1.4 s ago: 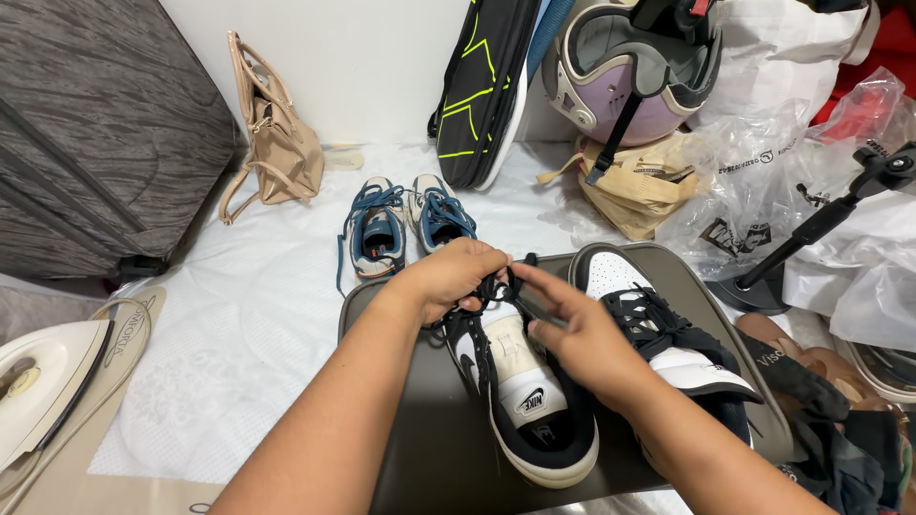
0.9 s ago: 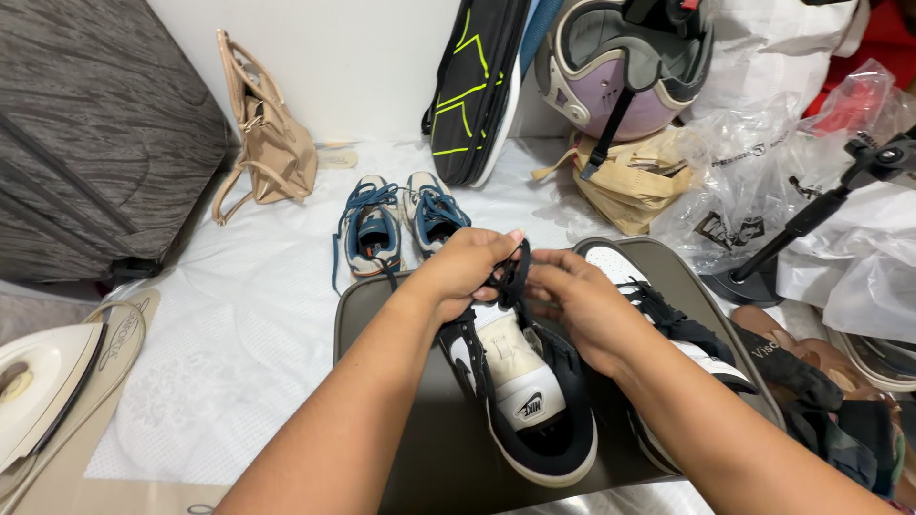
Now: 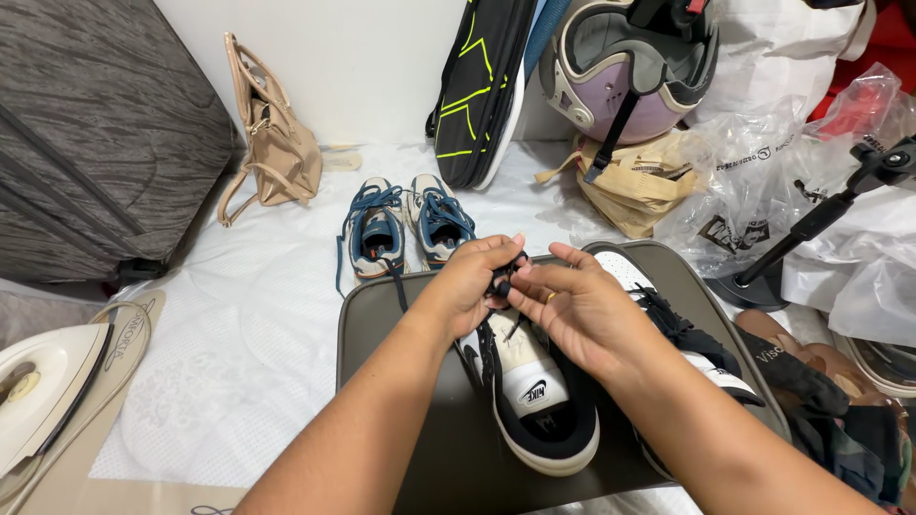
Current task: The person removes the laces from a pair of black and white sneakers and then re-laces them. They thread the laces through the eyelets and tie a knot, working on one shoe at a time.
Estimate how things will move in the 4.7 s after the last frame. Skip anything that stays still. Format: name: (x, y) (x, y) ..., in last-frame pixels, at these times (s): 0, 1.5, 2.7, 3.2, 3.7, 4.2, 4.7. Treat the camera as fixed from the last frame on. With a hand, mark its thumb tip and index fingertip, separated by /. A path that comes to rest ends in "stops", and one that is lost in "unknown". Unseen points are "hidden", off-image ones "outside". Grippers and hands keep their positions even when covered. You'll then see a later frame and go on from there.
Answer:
black shoelace: (502, 282) (511, 295) (482, 291) (526, 297) (532, 295) (522, 253) (484, 291)
left hand: (520, 234)/(521, 261) (520, 276)/(520, 267) (513, 220)/(497, 198) (523, 310)/(533, 280) (553, 275)/(543, 268) (531, 189)/(530, 194) (555, 275)/(530, 244)
right hand: (531, 274)/(550, 245) (527, 321)/(549, 327) (540, 313)/(530, 286) (547, 322)/(549, 296) (556, 340)/(547, 300) (569, 346)/(547, 297) (560, 339)/(546, 300)

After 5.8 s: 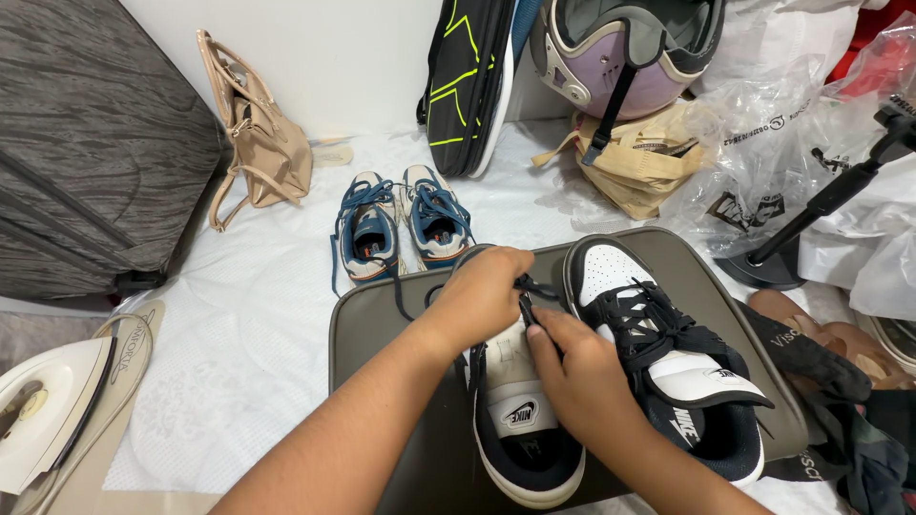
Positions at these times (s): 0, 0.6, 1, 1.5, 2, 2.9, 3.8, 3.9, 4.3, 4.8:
black and white sneaker: (515, 393) (511, 381) (525, 382) (522, 377) (528, 384) (529, 382) (530, 380) (529, 380) (530, 388) (526, 388)
black shoelace: (524, 286) (463, 290) (440, 300) (447, 299) (607, 221) (478, 312) (556, 294) (527, 300) (490, 316) (494, 317)
left hand: (515, 291)/(518, 280) (504, 207)/(478, 191) (502, 357)/(474, 350) (487, 391)/(460, 340) (490, 397)/(465, 345) (486, 387)/(467, 347) (489, 395)/(467, 343) (488, 398)/(469, 343) (490, 386)/(476, 342) (481, 317)/(485, 290)
right hand: (533, 332)/(535, 311) (531, 327)/(532, 295) (494, 325)/(481, 300) (495, 292)/(499, 302) (813, 64)/(809, 82) (522, 318)/(511, 314) (645, 245)/(662, 179) (558, 288)/(550, 244) (529, 325)/(522, 321) (513, 333)/(522, 327)

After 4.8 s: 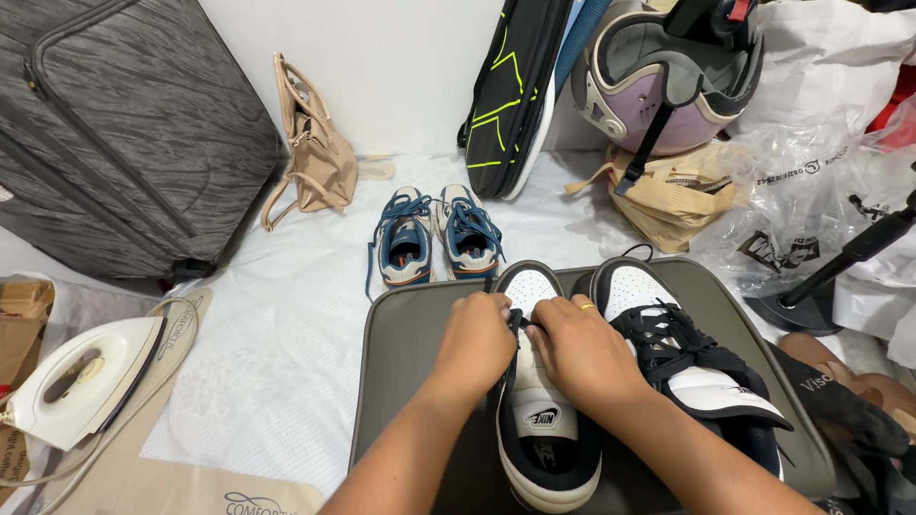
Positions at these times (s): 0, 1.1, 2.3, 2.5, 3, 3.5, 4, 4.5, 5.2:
black shoelace: (515, 318) (380, 280) (499, 307) (541, 297) (597, 306) (529, 313) (607, 269) (523, 274) (476, 275)
left hand: (503, 316)/(508, 291) (251, 242)/(260, 250) (505, 351)/(509, 351) (506, 354)/(510, 353) (509, 352)/(511, 353) (510, 347)/(493, 303) (528, 333)/(514, 279) (508, 244)/(495, 283) (363, 296)/(322, 305)
right hand: (533, 333)/(541, 328) (530, 323)/(540, 323) (546, 322)/(538, 315) (625, 292)/(606, 279) (689, 288)/(692, 241) (542, 327)/(544, 318) (576, 297)/(580, 300) (797, 219)/(822, 218) (616, 224)/(603, 241)

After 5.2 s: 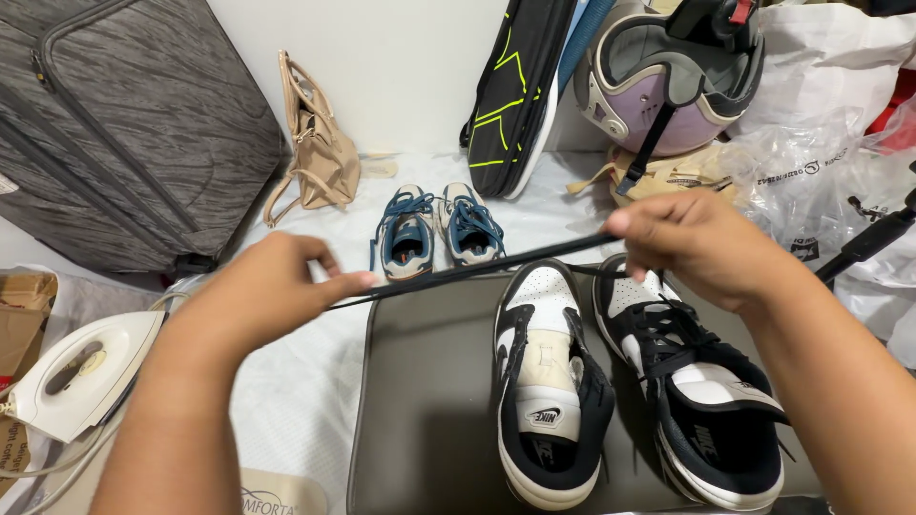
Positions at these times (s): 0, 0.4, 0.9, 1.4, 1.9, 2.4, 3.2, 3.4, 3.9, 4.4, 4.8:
black and white sneaker: (550, 383) (550, 383) (550, 383) (550, 383) (550, 383) (550, 383) (490, 343) (485, 344) (480, 340) (483, 348) (483, 348)
black and white sneaker: (693, 383) (693, 383) (693, 383) (693, 383) (693, 383) (693, 383) (693, 383) (693, 383) (693, 383) (711, 308) (778, 299)
black shoelace: (479, 267) (559, 249) (501, 156) (448, 219) (540, 226) (466, 292) (430, 296) (430, 295) (426, 323) (421, 353) (421, 353)
black shoelace: (676, 340) (676, 340) (676, 340) (676, 340) (676, 340) (676, 340) (676, 340) (676, 340) (676, 340) (676, 340) (672, 290)
left hand: (366, 286)/(326, 295) (468, 225)/(458, 162) (432, 126)/(472, 149) (336, 63)/(375, 113) (483, 247)/(495, 275) (465, 310)/(470, 338) (440, 326)/(429, 314) (436, 319)/(426, 307) (455, 257)/(442, 239) (655, 320)/(618, 298) (632, 285)/(621, 293)
right hand: (620, 218)/(607, 236) (646, 123)/(626, 166) (675, 135)/(682, 168) (462, 294)/(440, 275) (565, 149)/(557, 176) (494, 259)/(492, 267) (529, 336)/(516, 292) (516, 333)/(510, 290) (695, 329)/(697, 293) (704, 358)/(694, 325) (719, 332)/(716, 308)

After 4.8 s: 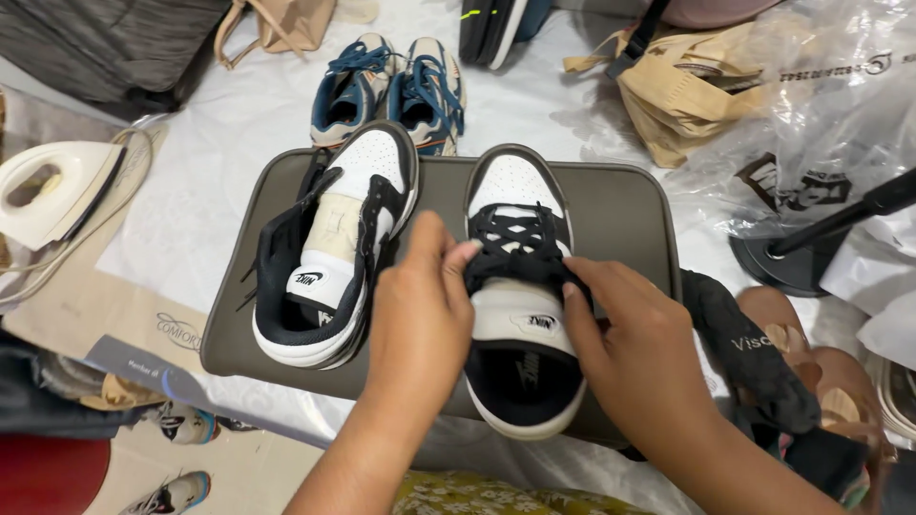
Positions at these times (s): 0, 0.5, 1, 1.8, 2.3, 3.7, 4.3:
black and white sneaker: (520, 286) (496, 299) (500, 325) (491, 326) (493, 328) (497, 323) (487, 323)
black shoelace: (515, 246) (449, 276) (504, 282) (482, 287) (471, 293) (465, 297) (461, 291)
left hand: (462, 244)/(448, 255) (146, 83)/(150, 105) (481, 303)/(458, 294) (456, 328)/(455, 304) (443, 342)/(449, 326) (401, 281)/(388, 257) (433, 279)/(435, 291)
right hand: (564, 294)/(568, 264) (536, 309)/(524, 279) (603, 209)/(607, 255) (513, 340)/(515, 296) (530, 329)/(517, 293) (528, 331)/(530, 287) (513, 316)/(527, 283)

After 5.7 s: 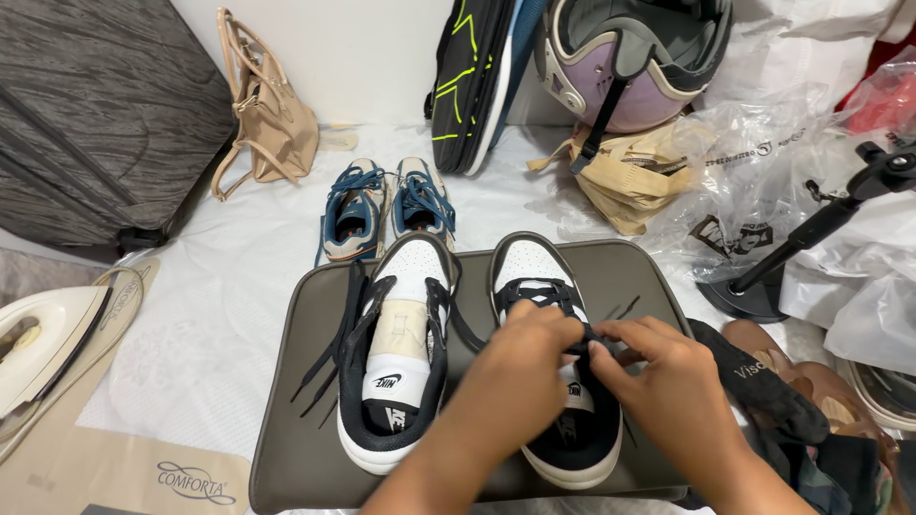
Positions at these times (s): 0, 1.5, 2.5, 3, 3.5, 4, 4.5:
black and white sneaker: (558, 358) (553, 367) (546, 366) (545, 366) (537, 360) (550, 363) (549, 369)
black shoelace: (551, 306) (535, 317) (531, 316) (525, 321) (549, 316) (545, 307) (546, 319)
left hand: (553, 367)/(579, 345) (514, 365)/(484, 328) (495, 353)/(486, 370) (498, 357)/(486, 381) (475, 350)/(472, 368) (556, 365)/(558, 354) (510, 320)/(515, 325)
right hand: (595, 350)/(599, 329) (614, 294)/(594, 302) (574, 329)/(591, 330) (567, 354)/(556, 321) (664, 305)/(657, 296) (568, 370)/(583, 344) (586, 346)/(606, 357)

